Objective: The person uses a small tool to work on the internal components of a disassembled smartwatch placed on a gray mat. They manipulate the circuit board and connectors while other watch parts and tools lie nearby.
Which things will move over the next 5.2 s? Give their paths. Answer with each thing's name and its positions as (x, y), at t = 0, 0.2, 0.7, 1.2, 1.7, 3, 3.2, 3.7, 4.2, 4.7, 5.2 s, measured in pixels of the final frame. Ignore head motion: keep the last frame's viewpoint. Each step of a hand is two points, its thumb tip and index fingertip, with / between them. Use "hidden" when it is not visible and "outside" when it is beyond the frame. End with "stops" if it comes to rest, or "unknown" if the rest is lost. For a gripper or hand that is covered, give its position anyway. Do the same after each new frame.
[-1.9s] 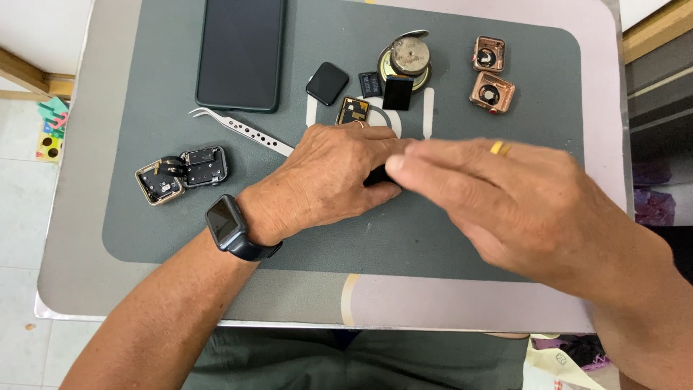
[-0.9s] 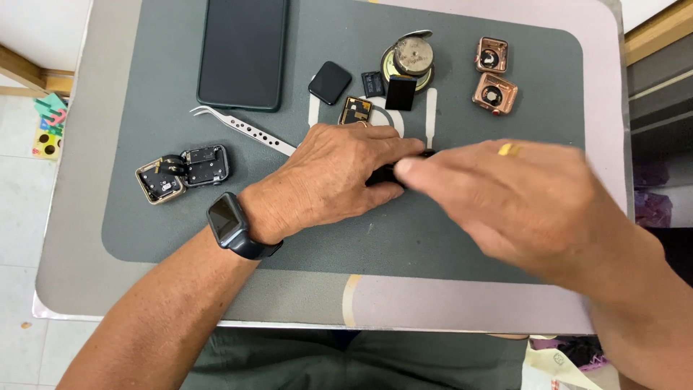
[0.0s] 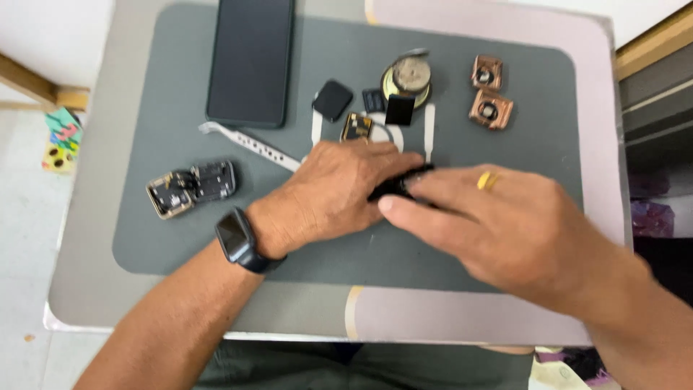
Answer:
opened black smartwatch body: (398, 186) (390, 188) (398, 187) (413, 186) (384, 182) (382, 186) (383, 187) (404, 183) stops
left hand: (382, 194)/(418, 159) (397, 194)/(419, 160) (390, 196)/(413, 166) (395, 201)/(421, 157) (394, 188)/(422, 156) (400, 188)/(427, 157) (402, 191)/(424, 156) (404, 197)/(402, 168) (403, 196)/(397, 170) (403, 193)/(410, 164) (403, 193)/(402, 170)
right hand: (420, 208)/(391, 205) (414, 215)/(382, 212) (434, 175)/(420, 162) (454, 176)/(428, 151) (445, 188)/(409, 188) (445, 178)/(425, 178) (455, 182)/(427, 174) (448, 174)/(437, 158) (449, 169)/(433, 157) (463, 165)/(443, 150) (454, 169)/(439, 155)

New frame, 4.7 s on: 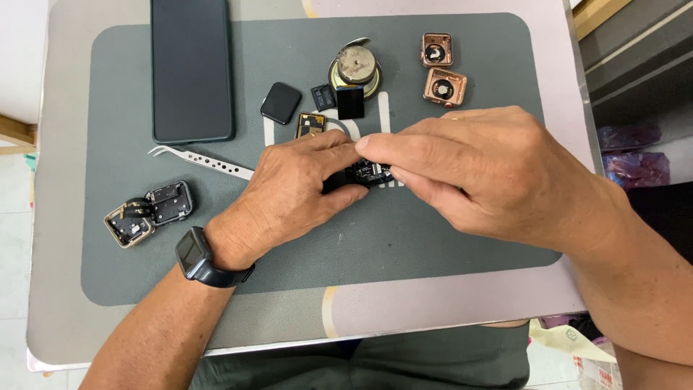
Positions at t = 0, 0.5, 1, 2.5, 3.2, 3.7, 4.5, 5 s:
opened black smartwatch body: (367, 173) (364, 174) (365, 176) (350, 169) (357, 166) (352, 170) (341, 175) (338, 177)
left hand: (362, 187)/(364, 157) (362, 187)/(357, 164) (364, 190)/(358, 164) (352, 180)/(356, 155) (350, 180)/(362, 139) (353, 183)/(348, 158) (349, 176)/(366, 138) (351, 173)/(369, 138)
right hand: (402, 154)/(372, 143) (393, 159)/(368, 148) (393, 161)/(366, 150) (363, 148)/(341, 131) (391, 136)/(337, 123) (376, 141)/(345, 136) (359, 157)/(332, 153) (372, 153)/(325, 157)

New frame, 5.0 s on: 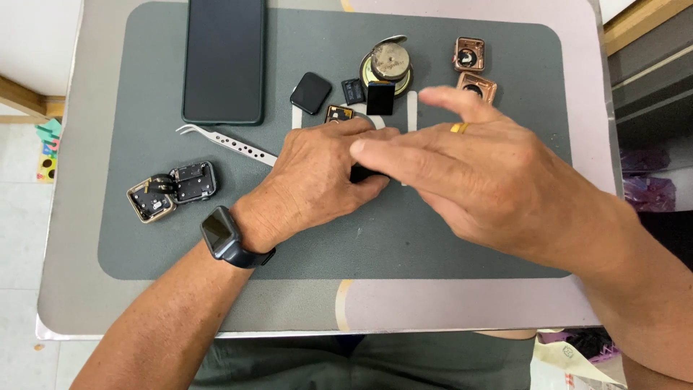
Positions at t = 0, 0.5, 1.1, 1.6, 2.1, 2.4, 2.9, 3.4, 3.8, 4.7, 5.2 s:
opened black smartwatch body: (364, 172) (376, 165) (371, 171) (366, 172) (360, 174) (361, 173) (376, 165) (369, 165) (369, 171) (373, 168) (372, 165)
left hand: (377, 170)/(398, 137) (378, 175)/(379, 151) (377, 174)/(379, 157) (377, 171)/(383, 151) (379, 171)/(372, 155) (381, 166)/(375, 155) (379, 175)/(375, 159) (376, 172)/(368, 161) (380, 172)/(369, 160) (379, 173)/(368, 158) (378, 174)/(361, 161)
right hand: (409, 150)/(367, 149) (405, 151)/(377, 131) (398, 158)/(379, 145) (403, 157)/(371, 152) (398, 156)/(361, 151) (400, 160)/(365, 154) (401, 150)/(373, 143) (388, 150)/(376, 137) (411, 145)/(365, 148) (414, 149)/(367, 144) (393, 150)/(373, 139)

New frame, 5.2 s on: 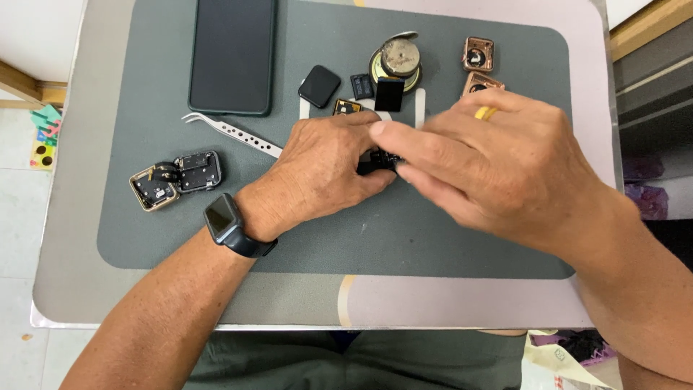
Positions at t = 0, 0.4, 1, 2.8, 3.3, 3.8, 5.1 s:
small black screwdriver: hidden hidden hidden (444, 138) (431, 138) (417, 138) hidden
opened black smartwatch body: (381, 160) (377, 165) (385, 158) (404, 155) (394, 156) (384, 158) (382, 153)
left hand: (386, 169)/(369, 156) (383, 170)/(402, 131) (389, 170)/(390, 139) (394, 171)/(411, 138) (401, 168)/(387, 153) (375, 177)/(386, 150) (377, 169)/(387, 132)
right hand: (406, 144)/(388, 131) (428, 138)/(382, 144) (414, 135)/(394, 124) (442, 150)/(430, 118) unknown

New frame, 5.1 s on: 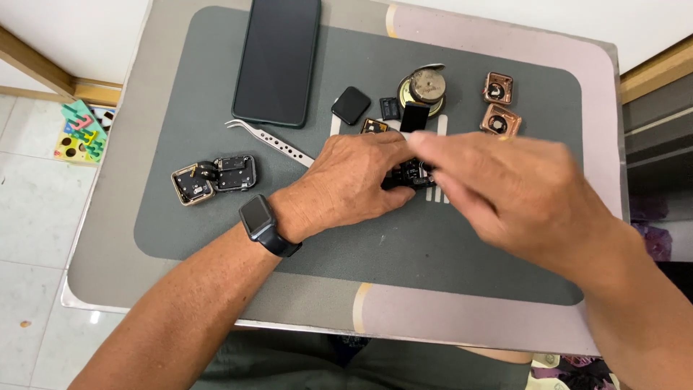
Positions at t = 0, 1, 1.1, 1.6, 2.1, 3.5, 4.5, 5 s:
small black screwdriver: hidden (459, 163) (447, 162) (459, 164) (470, 166) (441, 166) (435, 173) (432, 176)
left hand: (407, 188)/(418, 154) (409, 192)/(439, 140) (402, 190)/(426, 149) (402, 184)/(413, 169) (407, 189)/(431, 152) (415, 189)/(432, 159) (408, 187)/(424, 156) (410, 189)/(429, 154)
right hand: (443, 166)/(422, 142) (458, 166)/(440, 129) (446, 163)/(430, 134) (446, 179)/(415, 165) (455, 168)/(450, 125) (442, 168)/(443, 143) (446, 179)/(429, 164) (439, 189)/(444, 169)

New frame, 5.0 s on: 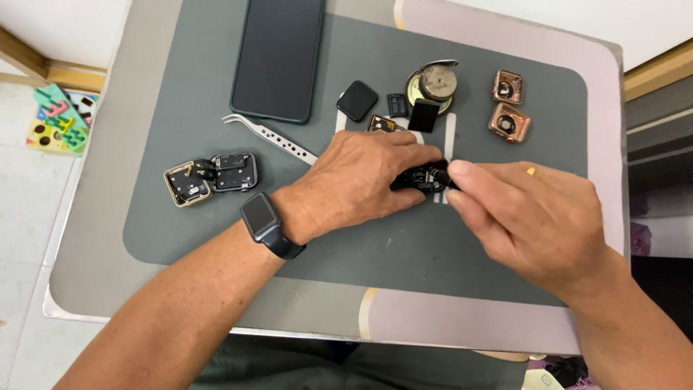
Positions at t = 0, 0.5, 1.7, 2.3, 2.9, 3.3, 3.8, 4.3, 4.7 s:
small black screwdriver: (447, 181) hidden hidden (471, 180) (461, 183) (462, 183) (463, 183) (459, 185) (456, 186)
opened black smartwatch body: (427, 178) (415, 177) (419, 180) (425, 178) (426, 179) (403, 182) (428, 178) stops
right hand: (454, 194)/(461, 173) (462, 194)/(452, 186) (472, 193)/(460, 171) (472, 187)/(470, 158) (473, 190)/(466, 161) (469, 196)/(446, 187) (465, 188)/(467, 162) (471, 189)/(453, 174) (455, 196)/(459, 175)

